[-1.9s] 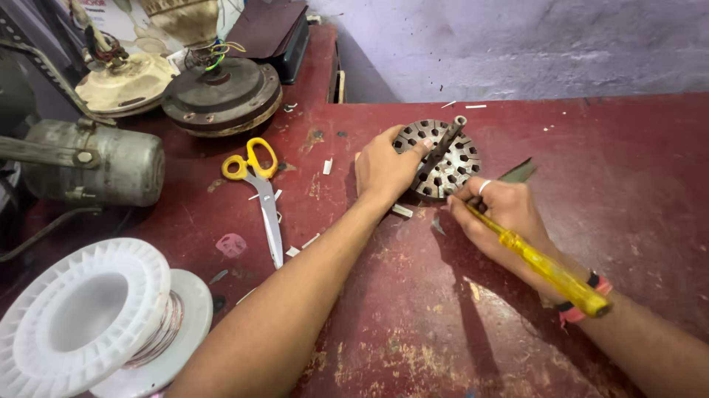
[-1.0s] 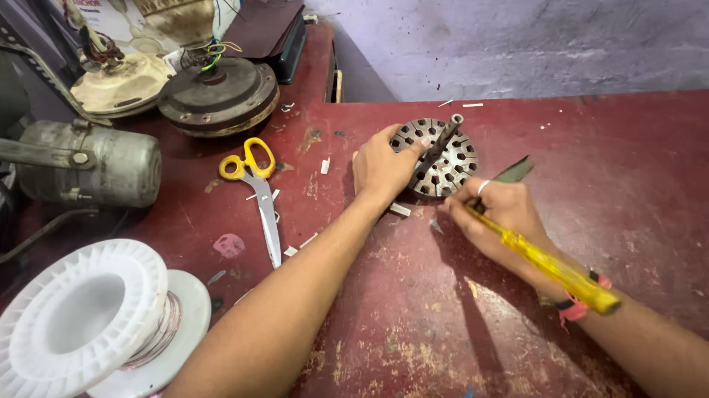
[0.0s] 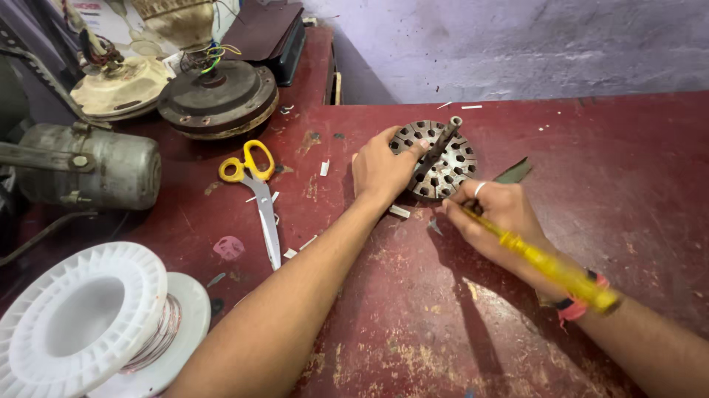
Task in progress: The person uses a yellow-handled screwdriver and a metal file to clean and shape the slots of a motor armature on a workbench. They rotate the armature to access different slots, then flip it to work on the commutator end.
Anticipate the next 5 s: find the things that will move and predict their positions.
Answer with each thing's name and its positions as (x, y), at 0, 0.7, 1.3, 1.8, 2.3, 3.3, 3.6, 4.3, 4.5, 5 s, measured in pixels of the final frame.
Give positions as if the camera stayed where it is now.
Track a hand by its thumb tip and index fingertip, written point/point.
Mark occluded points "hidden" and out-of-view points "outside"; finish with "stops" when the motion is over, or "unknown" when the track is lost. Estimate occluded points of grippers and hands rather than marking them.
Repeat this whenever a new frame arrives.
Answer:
yellow-handled screwdriver: (518, 245) (512, 222) (597, 188) (634, 138) (539, 149) (553, 164) stops
folded green sandpaper strip: (512, 174) (512, 174) (512, 174) (512, 174) (512, 174) (491, 176) (487, 145) (434, 198) (439, 190) (459, 175)
left hand: (424, 145)/(396, 128) (423, 144)/(399, 127) (418, 141)/(394, 125) (410, 135)/(390, 122) (404, 134)/(392, 127) (389, 143)/(390, 115) (393, 144)/(389, 113) (404, 134)/(397, 123) stops
right hand: (447, 202)/(451, 206) (455, 188)/(458, 191) (527, 152)/(525, 153) (567, 134)/(558, 150) (530, 159)/(545, 158) (512, 175)/(504, 169) (506, 145)/(498, 137) (480, 203)/(439, 184) (485, 200)/(450, 173) (445, 186)/(450, 169)

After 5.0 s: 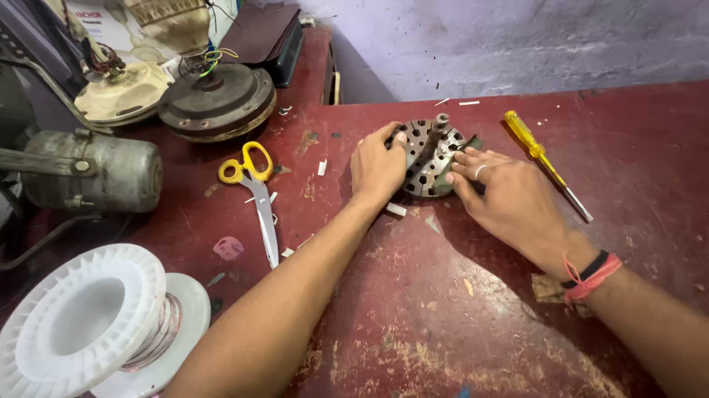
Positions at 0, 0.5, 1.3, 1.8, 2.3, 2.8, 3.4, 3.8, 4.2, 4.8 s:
folded green sandpaper strip: (449, 172) (442, 187) (444, 180) (457, 170) (451, 187) (437, 193) (428, 196) (434, 175) (455, 169) (453, 170)
right hand: (443, 185)/(448, 169) (446, 182)/(457, 179) (430, 177)/(454, 174) (445, 174)/(468, 172) (446, 179)/(471, 179) (437, 179)/(460, 176) (429, 185)/(448, 178) (428, 174)/(452, 171) (431, 171)/(455, 172) (430, 178)/(440, 169)

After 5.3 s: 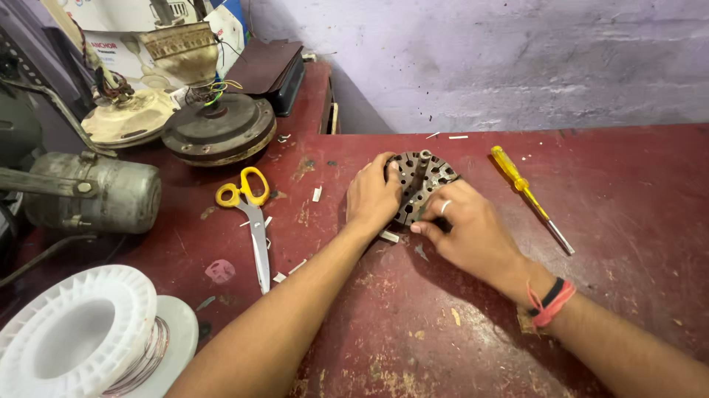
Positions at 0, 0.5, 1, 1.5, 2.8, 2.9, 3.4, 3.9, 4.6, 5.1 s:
folded green sandpaper strip: (428, 222) (419, 222) (421, 217) (421, 218) (413, 223) (427, 208) (413, 223) (427, 207) (421, 222) (430, 205)
right hand: (416, 227)/(428, 219) (434, 233)/(426, 221) (425, 233)/(426, 218) (421, 239)/(428, 215) (421, 231)/(427, 216) (426, 218)/(436, 209) (420, 229)/(426, 212) (423, 216)/(434, 206) (408, 236)/(432, 211) (426, 225)/(434, 207)

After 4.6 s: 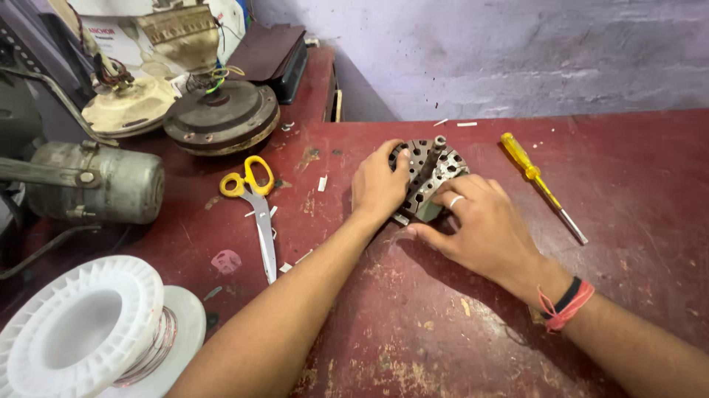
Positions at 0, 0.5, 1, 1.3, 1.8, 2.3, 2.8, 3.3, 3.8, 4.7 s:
folded green sandpaper strip: (430, 210) (438, 192) (427, 210) (421, 218) (425, 201) (445, 193) (451, 204) (460, 195) (455, 190) (414, 206)
right hand: (417, 225)/(441, 199) (435, 213)/(443, 195) (429, 224)/(436, 204) (427, 231)/(434, 208) (438, 213)/(434, 199) (445, 203)/(451, 202) (442, 207)/(455, 205) (440, 202)/(455, 196) (471, 204)/(464, 191) (431, 223)/(422, 208)

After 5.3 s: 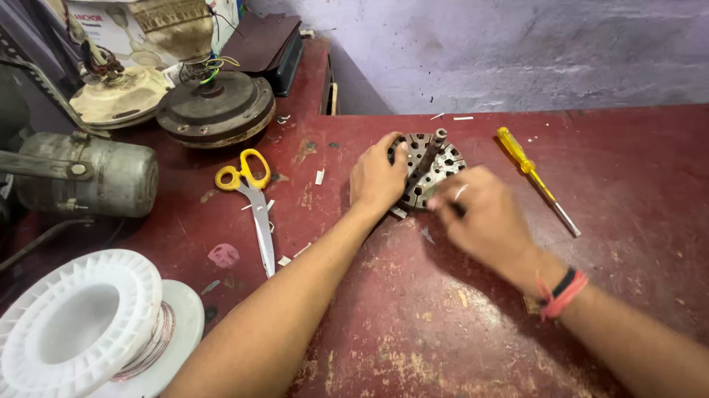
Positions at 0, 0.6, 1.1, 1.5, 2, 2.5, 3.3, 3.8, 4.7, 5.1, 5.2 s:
folded green sandpaper strip: (432, 196) (434, 196) (449, 180) (434, 198) (441, 185) (453, 171) (472, 171) (472, 171) (462, 174) (451, 185) (450, 188)
small folded white insulation piece: (399, 212) (399, 212) (399, 212) (399, 212) (399, 212) (399, 212) (399, 212) (401, 215) (382, 260) stops
right hand: (439, 196)/(438, 198) (448, 193)/(443, 196) (442, 184)/(448, 189) (441, 193)/(441, 197) (450, 182)/(448, 186) (450, 184)/(455, 182) (452, 198)/(441, 197) (402, 251)/(392, 237) (482, 180)/(465, 166) (462, 200)/(446, 192) (456, 203)/(442, 197)

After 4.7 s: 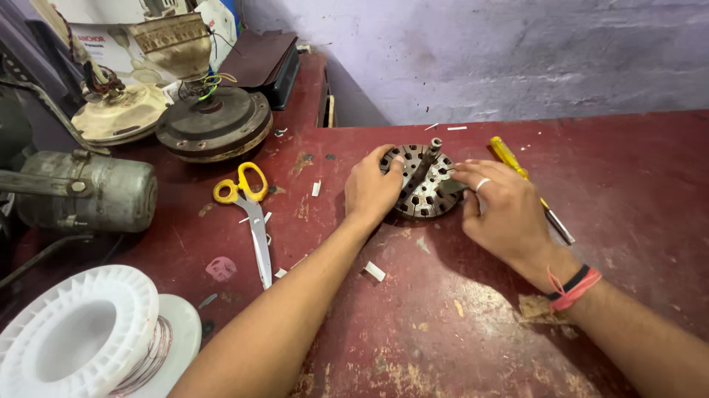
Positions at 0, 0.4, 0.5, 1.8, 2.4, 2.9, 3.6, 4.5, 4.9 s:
folded green sandpaper strip: (452, 186) (443, 197) (441, 200) (431, 202) (421, 209) (415, 209) (419, 211) (432, 200) (437, 195)
right hand: (472, 192)/(455, 178) (453, 211)/(438, 204) (447, 214)/(434, 208) (439, 211)/(430, 203) (436, 215)/(429, 211) (414, 229)/(421, 209) (422, 216)/(426, 211) (430, 204)/(432, 195) (436, 197)/(435, 188)

